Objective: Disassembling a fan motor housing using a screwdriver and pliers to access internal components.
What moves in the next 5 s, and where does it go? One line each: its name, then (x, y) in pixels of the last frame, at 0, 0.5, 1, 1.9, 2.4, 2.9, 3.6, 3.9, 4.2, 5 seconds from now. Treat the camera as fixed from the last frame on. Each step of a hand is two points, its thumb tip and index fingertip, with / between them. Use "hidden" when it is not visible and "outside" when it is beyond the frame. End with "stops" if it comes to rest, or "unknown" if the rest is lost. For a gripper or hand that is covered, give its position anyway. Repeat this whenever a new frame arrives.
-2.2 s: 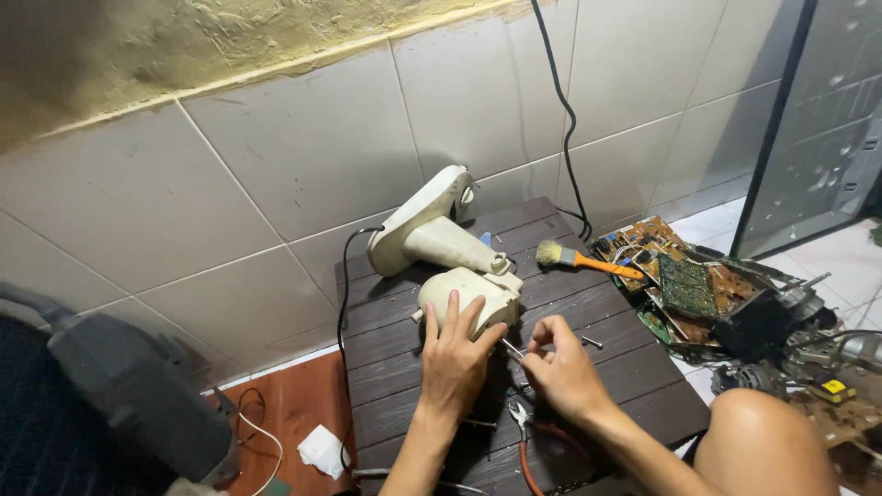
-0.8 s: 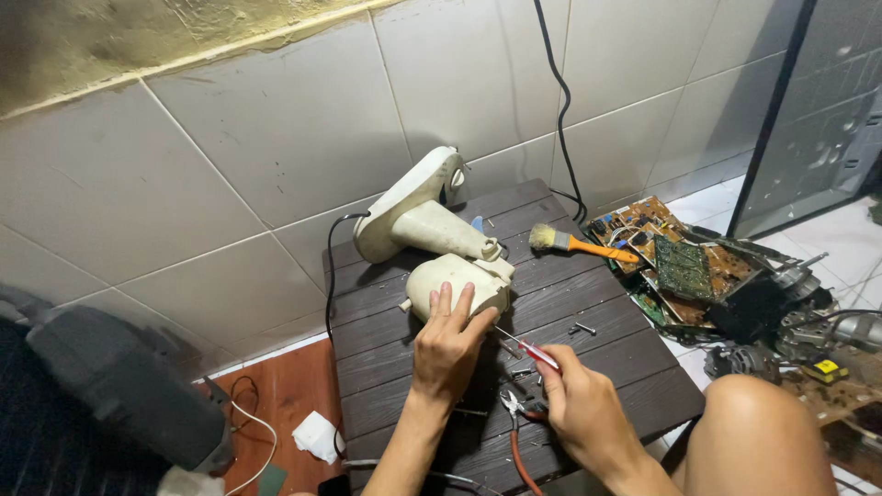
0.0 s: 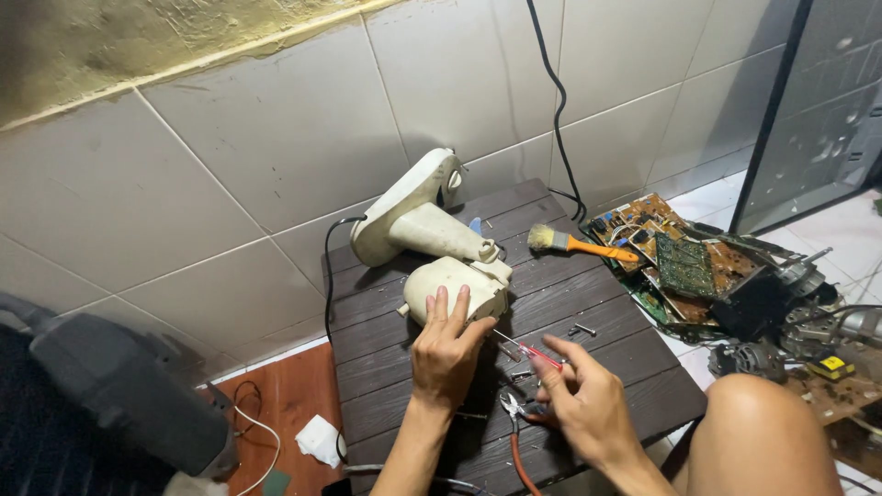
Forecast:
cream vented motor cover: (487, 306) (493, 307) (499, 305) (489, 311) (478, 318) stops
red-handled screwdriver: (532, 354) (529, 354) (526, 356) (515, 351) (529, 362) (518, 356) (524, 366) (509, 376) (512, 362) (494, 310)
left hand: (492, 325)/(492, 321) (489, 326)/(487, 323) (488, 325)/(485, 319) (477, 332)/(471, 302) (506, 339)/(515, 336) (506, 344)/(519, 366) (503, 344)/(511, 344) (504, 352)/(513, 347) (509, 359)/(520, 349) (455, 360)/(435, 338)
right hand: (534, 365)/(539, 338) (533, 363)/(526, 355) (531, 367)/(525, 350) (533, 370)/(518, 358) (518, 382)/(527, 340) (534, 375)/(523, 371) (516, 386)/(532, 343) (516, 370)/(510, 354) (520, 381)/(512, 347) (479, 331)/(482, 319)

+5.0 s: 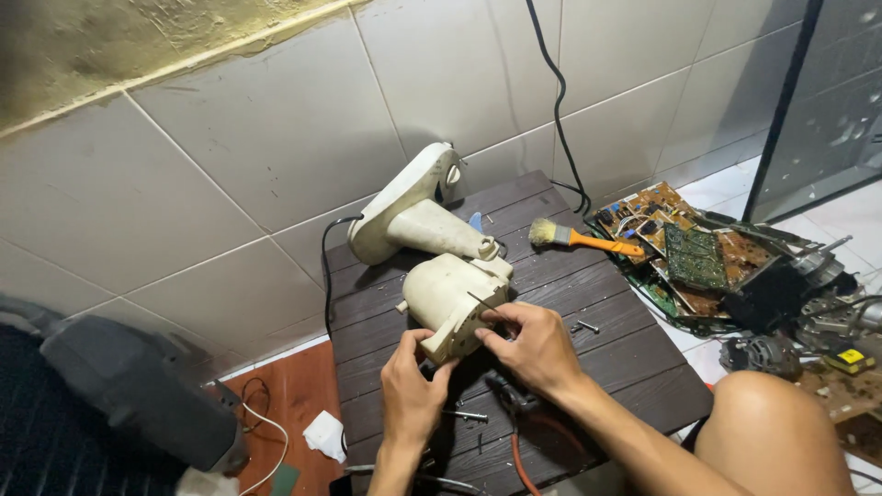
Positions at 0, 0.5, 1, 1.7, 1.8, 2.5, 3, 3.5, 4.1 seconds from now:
cream vented motor cover: (464, 325) (456, 329) (467, 324) (479, 314) (482, 312) (476, 335) (454, 350) (440, 358) (434, 359)
red-handled screwdriver: (493, 311) (508, 315) (502, 279) (496, 275) (501, 277) (503, 285) (458, 320) (461, 329) (464, 329)
left hand: (455, 363)/(434, 340) (456, 358)/(435, 346) (449, 363)/(439, 343) (496, 341)/(478, 282) (497, 341)/(486, 291) (450, 317)/(475, 292) (447, 323)/(467, 293) (448, 326)/(469, 300) (451, 325)/(472, 298)
right hand: (479, 333)/(482, 320) (482, 315)/(489, 313) (491, 311)/(496, 277) (497, 299)/(495, 280) (497, 293)/(497, 279) (502, 299)/(498, 286) (473, 326)/(459, 307) (463, 334)/(454, 317) (470, 334)/(458, 314)

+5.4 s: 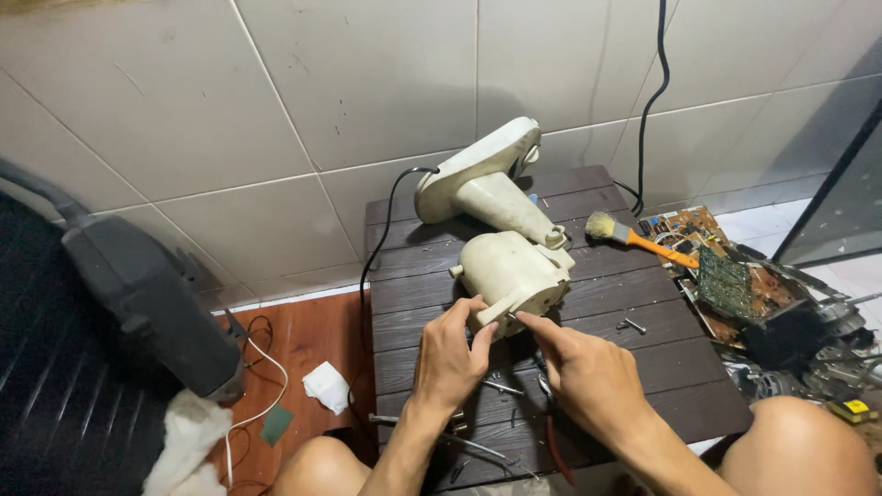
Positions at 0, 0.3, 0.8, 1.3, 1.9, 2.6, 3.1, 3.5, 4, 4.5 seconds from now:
red-handled screwdriver: (524, 321) (524, 323) (534, 324) (535, 325) (536, 307) (538, 307) (531, 312) (533, 316) (586, 286) (578, 272)
left hand: (494, 326)/(486, 310) (494, 329)/(487, 312) (499, 324)/(496, 306) (497, 322)/(496, 304) (497, 324)/(494, 309) (506, 333)/(492, 315) (507, 334)/(493, 314) (507, 337)/(496, 317) (493, 350)/(505, 316) (488, 349)/(494, 273)
right hand: (543, 348)/(522, 317) (543, 349)/(521, 318) (546, 341)/(521, 317) (548, 339)/(523, 317) (543, 315)/(547, 312) (555, 311)/(547, 311) (548, 323)/(552, 325) (551, 325)/(556, 334) (593, 294)/(587, 290) (576, 290)/(569, 272)

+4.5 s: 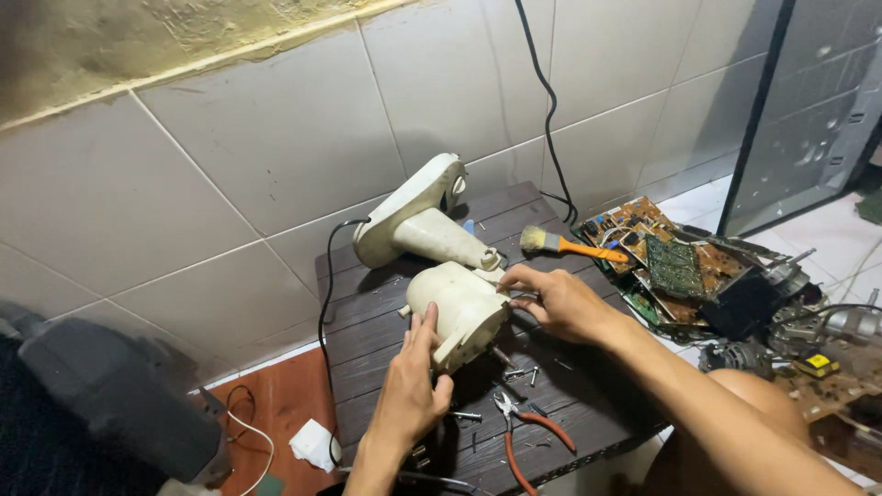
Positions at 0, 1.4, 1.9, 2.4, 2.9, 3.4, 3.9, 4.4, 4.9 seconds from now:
red-handled screwdriver: (510, 288) (529, 301) (508, 386) (501, 374) stops
left hand: (438, 378)/(430, 305) (465, 372)/(450, 361) (471, 369)/(454, 365) (473, 371)/(458, 363) (471, 378)/(461, 369) stops
right hand: (512, 305)/(501, 290) (522, 316)/(517, 298) (530, 396)/(520, 386) (509, 384)/(512, 383) (512, 383)/(512, 383) (515, 389)/(507, 382) (519, 387)/(510, 384) stops

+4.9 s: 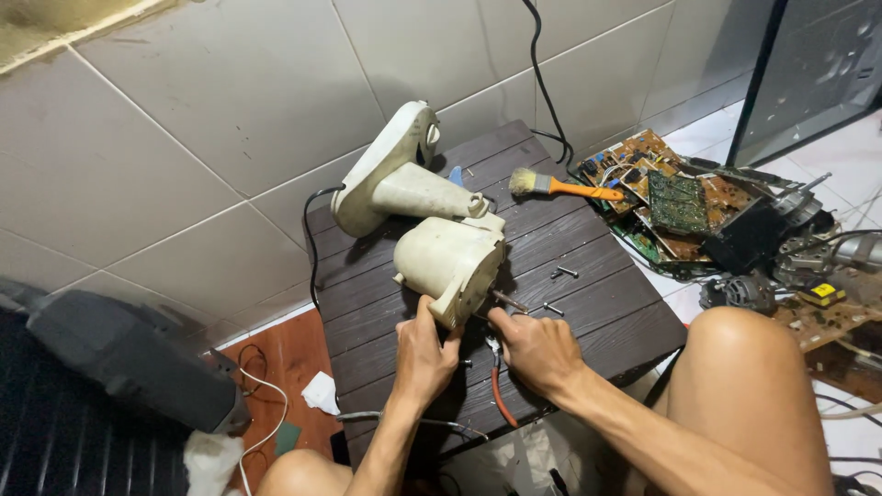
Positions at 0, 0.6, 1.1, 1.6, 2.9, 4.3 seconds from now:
cream vented motor cover: (470, 285) (470, 283) (471, 282) (459, 273) (450, 271) (489, 296)
red-handled screwdriver: (484, 317) (483, 317) (484, 316) (478, 314) (487, 288) (489, 333)
left hand: (458, 331)/(443, 320) (466, 324)/(445, 316) (463, 324)/(443, 320) (443, 318)/(431, 301) (442, 315)/(428, 284) (483, 330)/(461, 319)
right hand: (506, 331)/(496, 327) (502, 333)/(491, 328) (498, 328)/(493, 325) (482, 319)/(490, 320) (473, 313)/(491, 322) (480, 330)/(474, 259)

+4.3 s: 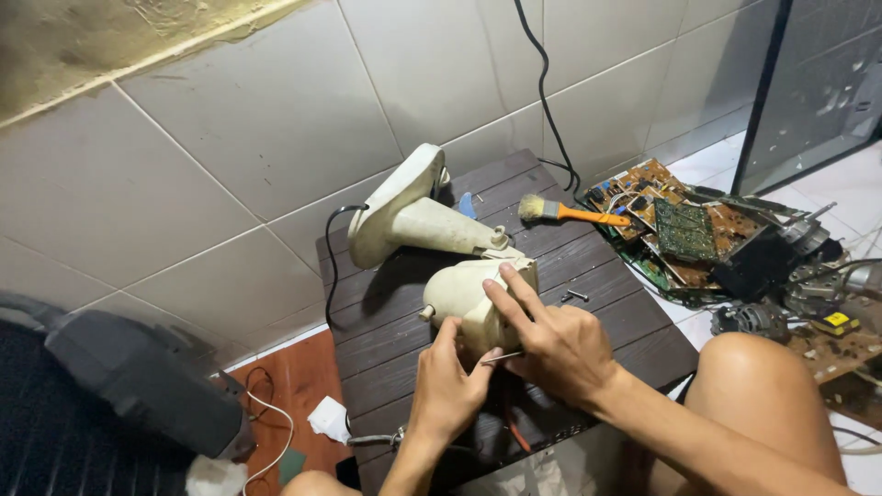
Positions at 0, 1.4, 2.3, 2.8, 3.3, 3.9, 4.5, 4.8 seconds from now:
cream fan body with motor housing and base: (459, 281) (454, 262) (419, 263) (430, 277) (418, 280) (410, 289) (383, 249) (354, 247)
cream vented motor cover: (504, 320) (581, 292) (552, 265) (540, 249) (541, 247) (528, 244) stops
red-handled screwdriver: (504, 357) hidden (602, 250) (608, 240) (601, 241) (573, 264) (520, 246) (488, 320)
left hand: (498, 354)/(476, 343) (466, 321)/(464, 243) (460, 308)/(404, 236) (467, 330)/(418, 253) (458, 329)/(403, 254) (453, 333)/(394, 262) (417, 298)/(348, 208) (390, 281)/(303, 206)
right hand: (495, 354)/(490, 283) (572, 347)/(603, 255) (551, 256)/(589, 248) (568, 239)/(589, 263) (580, 262)/(586, 258) (555, 279)/(552, 272) (509, 260)/(504, 259) (495, 339)/(497, 333)

